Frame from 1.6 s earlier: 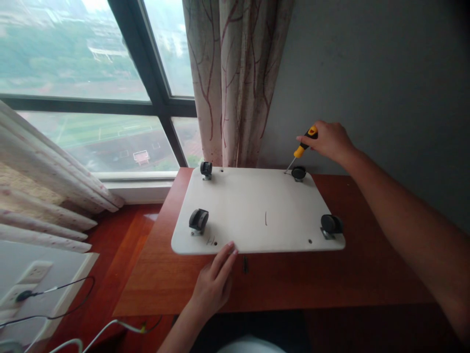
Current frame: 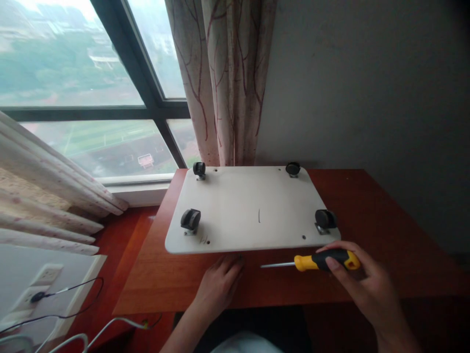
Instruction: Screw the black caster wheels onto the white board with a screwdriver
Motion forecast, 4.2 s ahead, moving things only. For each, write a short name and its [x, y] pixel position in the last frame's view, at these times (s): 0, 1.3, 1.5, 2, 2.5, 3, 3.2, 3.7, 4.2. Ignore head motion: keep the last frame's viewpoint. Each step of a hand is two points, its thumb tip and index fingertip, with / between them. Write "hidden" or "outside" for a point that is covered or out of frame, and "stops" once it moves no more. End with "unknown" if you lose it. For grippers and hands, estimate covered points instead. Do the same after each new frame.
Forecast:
yellow and black screwdriver: [312, 262] [299, 260] [299, 260] [298, 260] [297, 261] [294, 263] [291, 261] [240, 227] [230, 230]
left hand: [237, 272]/[244, 264] [234, 269]/[242, 266] [235, 270]/[244, 265] [233, 274]/[242, 273] [205, 253]/[207, 251] [206, 239]/[207, 238] [206, 243]/[209, 239] [202, 262]/[204, 244] [204, 263]/[206, 244]
right hand: [326, 259]/[325, 251] [310, 258]/[311, 250] [308, 257]/[309, 249] [309, 257]/[309, 249] [307, 258]/[307, 250] [305, 259]/[305, 252] [301, 257]/[301, 248] [247, 225]/[249, 213] [233, 230]/[236, 216]

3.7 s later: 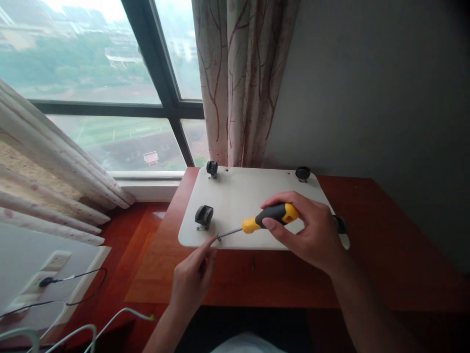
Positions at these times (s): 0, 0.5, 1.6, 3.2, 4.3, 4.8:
yellow and black screwdriver: [259, 222] [249, 224] [215, 215] [211, 210] [206, 214] [211, 211]
small dark screw: [219, 238] [218, 240] [218, 240] [230, 236] [233, 233] [236, 233]
left hand: [214, 256]/[215, 239] [215, 257]/[217, 239] [215, 259]/[216, 239] [211, 208]/[194, 181] [208, 204]/[190, 188] [198, 202]/[190, 179]
right hand: [266, 220]/[268, 210] [253, 224]/[256, 211] [206, 217]/[193, 199] [282, 221]/[276, 221] stops

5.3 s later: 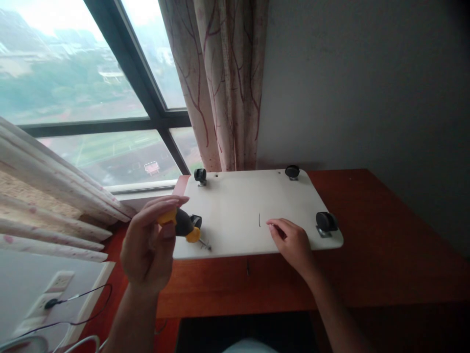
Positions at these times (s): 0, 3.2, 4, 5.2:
left hand: [177, 227]/[172, 206] [180, 219]/[177, 202] [188, 229]/[176, 206] [194, 231]/[184, 209]

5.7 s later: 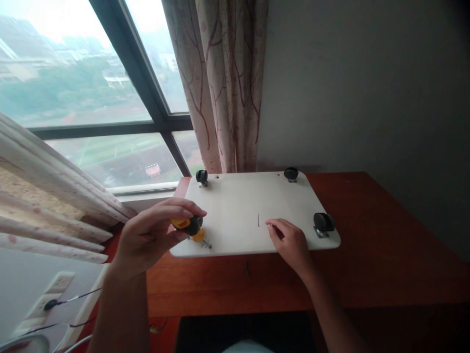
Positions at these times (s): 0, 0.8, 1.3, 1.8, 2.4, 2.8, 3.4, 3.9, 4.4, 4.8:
yellow and black screwdriver: [193, 229] [182, 223] [174, 215] [178, 197] [188, 174] [199, 150] [202, 149] [203, 151] [206, 150] [209, 148]
small dark screw: [247, 269] [247, 267] [230, 258] [213, 176] [215, 175] stops
left hand: [188, 232]/[186, 218] [176, 224]/[161, 198] [169, 215]/[149, 192] [179, 197]/[164, 176] [190, 171]/[178, 152] [201, 146]/[192, 129] [204, 145]/[194, 128] [204, 146]/[195, 130] [207, 147]/[204, 129] [211, 144]/[208, 129]
right hand: [271, 227]/[264, 226] [256, 278]/[247, 282] [238, 261]/[234, 264] [210, 173]/[213, 167] [240, 193]/[240, 193] [275, 227]/[276, 236] [272, 228]/[273, 236] stops

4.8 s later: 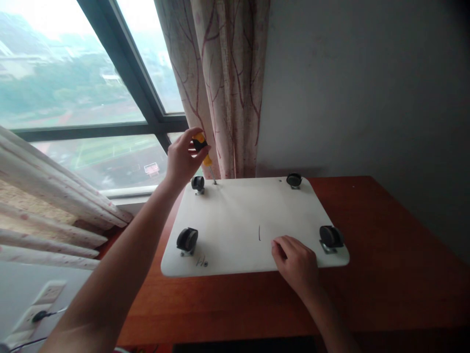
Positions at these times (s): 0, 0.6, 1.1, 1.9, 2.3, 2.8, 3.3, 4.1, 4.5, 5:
left hand: [208, 150]/[204, 133] [205, 150]/[204, 126] [205, 146]/[206, 135] [209, 146]/[209, 136] [210, 146]/[211, 136] [213, 144]/[212, 138] [208, 144]/[206, 131] [211, 145]/[210, 136] [207, 147]/[209, 135] [210, 145]/[208, 131]

